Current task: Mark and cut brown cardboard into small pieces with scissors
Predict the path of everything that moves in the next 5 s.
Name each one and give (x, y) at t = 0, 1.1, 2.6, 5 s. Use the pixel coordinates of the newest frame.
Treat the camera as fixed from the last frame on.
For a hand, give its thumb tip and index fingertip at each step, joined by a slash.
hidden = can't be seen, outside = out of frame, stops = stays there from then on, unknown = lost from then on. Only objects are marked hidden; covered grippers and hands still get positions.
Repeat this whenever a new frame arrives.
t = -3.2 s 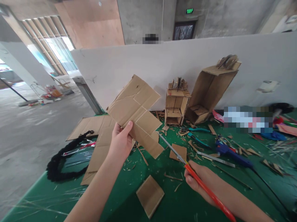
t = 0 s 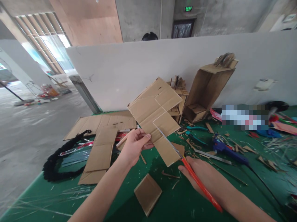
red and yellow scissors: (186, 163) (185, 167) (186, 169) hidden
marked notched cardboard sheet: (155, 116) (158, 118) (163, 118) (149, 129)
left hand: (154, 135)/(151, 133) (155, 134)/(153, 136) (156, 135)/(158, 138) (136, 126)/(132, 135)
right hand: (179, 165)/(185, 172) (179, 170)/(178, 172) (176, 171)/(178, 178) unknown

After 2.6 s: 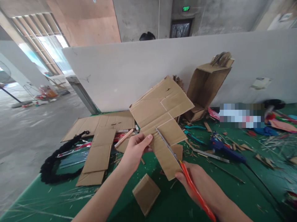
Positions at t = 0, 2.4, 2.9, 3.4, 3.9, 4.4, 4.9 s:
red and yellow scissors: (184, 169) hidden (188, 166) (187, 168) (186, 171) (186, 173) (186, 175)
marked notched cardboard sheet: (160, 118) (147, 129) (151, 133) (151, 132) (151, 134) stops
left hand: (153, 135)/(155, 138) (134, 126)/(130, 136) (138, 129)/(131, 138) (137, 128)/(129, 137) (137, 129)/(127, 138) (137, 130)/(127, 138) (139, 131)/(128, 139)

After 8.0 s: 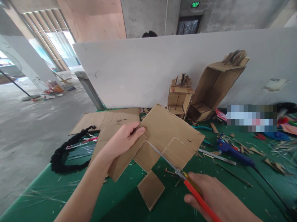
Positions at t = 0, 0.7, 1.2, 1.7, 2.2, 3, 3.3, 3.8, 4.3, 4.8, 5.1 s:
red and yellow scissors: (187, 183) (190, 180) (188, 181) (190, 177) (189, 178) (186, 161) (185, 165) (194, 153) (188, 146) stops
marked notched cardboard sheet: (160, 134) (161, 133) (161, 134) (163, 134) (164, 136) (162, 123) (159, 117) (149, 105) (153, 110) (155, 114) (156, 115)
left hand: (145, 128)/(135, 136) (145, 127)/(137, 136) (146, 128)/(137, 136) (147, 128)/(138, 136) (149, 130)/(138, 137) (147, 120)/(137, 127) (147, 114)/(137, 121) (138, 110)/(137, 113) (153, 123)/(148, 117) (155, 121)/(152, 120) (156, 123)/(153, 122)
right hand: (183, 192)/(193, 196) (183, 190)/(196, 196) (185, 194)/(194, 196) (183, 185)/(194, 190) (186, 189)/(193, 192) (178, 163)/(189, 166) (179, 167)/(188, 165) (188, 157)/(186, 157) (180, 146)/(178, 151) (184, 153)/(180, 151) (183, 151)/(181, 152)

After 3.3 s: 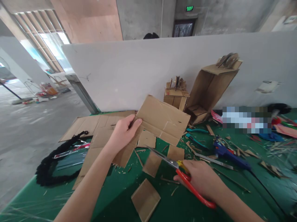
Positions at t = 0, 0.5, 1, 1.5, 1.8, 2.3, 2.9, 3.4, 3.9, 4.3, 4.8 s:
red and yellow scissors: (181, 172) (190, 160) (183, 153) (184, 155) (184, 154) (185, 155) (187, 157) (187, 156) (185, 159) stops
marked notched cardboard sheet: (153, 122) (142, 110) (147, 115) (149, 119) (150, 121) (150, 121) (153, 124) (154, 123) (153, 132) (154, 133) (159, 138)
left hand: (140, 119)/(130, 128) (131, 116)/(131, 118) (147, 129)/(142, 122) (149, 127)/(146, 126) (150, 129)/(147, 128) (150, 130)/(148, 128) (153, 133)/(151, 131) (148, 129)/(144, 123) (137, 123)/(137, 120) (139, 125)/(137, 122) (147, 127)/(144, 124)
right hand: (175, 175)/(185, 171) (184, 165)/(182, 164) (175, 154)/(174, 158) (179, 161)/(176, 158) (178, 159)/(176, 159) (176, 156)/(179, 161) (177, 156)/(182, 169) (177, 155)/(182, 163) (177, 160)/(183, 164) (177, 162)/(182, 163) (177, 169)/(175, 165)

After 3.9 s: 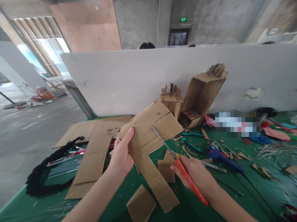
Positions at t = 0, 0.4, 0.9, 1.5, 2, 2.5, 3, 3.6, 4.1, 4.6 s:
red and yellow scissors: (180, 164) (179, 164) (179, 165) (179, 164) (178, 163) (203, 150) (189, 159) (179, 168) (213, 160) (209, 171)
marked notched cardboard sheet: (148, 137) (149, 138) (153, 143) (154, 145) (128, 128) (153, 159) (149, 182) (133, 186) (96, 168) (113, 130)
cardboard square: hidden hidden hidden hidden hidden (179, 155) (172, 173) (160, 179) (191, 165) (190, 180)
left hand: (133, 128)/(133, 126) (135, 130)/(133, 128) (142, 133)/(140, 130) (141, 134)/(139, 132) (117, 120)/(116, 119) (144, 142)/(146, 134) (153, 169)/(156, 170) (139, 171)/(143, 170) (104, 138)/(109, 133) (101, 121)/(92, 116)
right hand: (172, 165)/(178, 169) (172, 167)/(177, 168) (172, 174)/(170, 170) (171, 165)/(177, 176) (172, 170)/(171, 169) (182, 150)/(177, 146) (172, 165)/(165, 158) (165, 171)/(162, 173) (191, 161)/(190, 157) (190, 170)/(191, 171)

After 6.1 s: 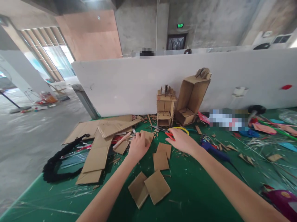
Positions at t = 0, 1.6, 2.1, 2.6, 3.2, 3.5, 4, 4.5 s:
cardboard square with a hole: (147, 138) (158, 163) (155, 166) (190, 154) (191, 153) (191, 152) (190, 153) (183, 157)
stack of long cardboard rectangles: (97, 157) (65, 120) (152, 167) (190, 146) (191, 145) (191, 144) (191, 144) (184, 143)
plain cardboard square: (122, 147) (122, 147) (122, 147) (124, 151) (114, 147) (154, 186) (161, 195) (161, 195)
left hand: (148, 144)/(145, 134) (78, 125)/(59, 126) (152, 158)/(150, 152) (132, 148)/(130, 143) (122, 144)/(121, 135) (154, 201)/(163, 185) (146, 154)/(150, 146) (133, 134)/(135, 129)
right hand: (168, 138)/(168, 132) (167, 164)/(162, 153) (160, 158)/(162, 146) (188, 146)/(190, 139) (189, 146)/(193, 139) (189, 146)/(192, 138) (188, 148)/(193, 141) (182, 153)/(189, 139)

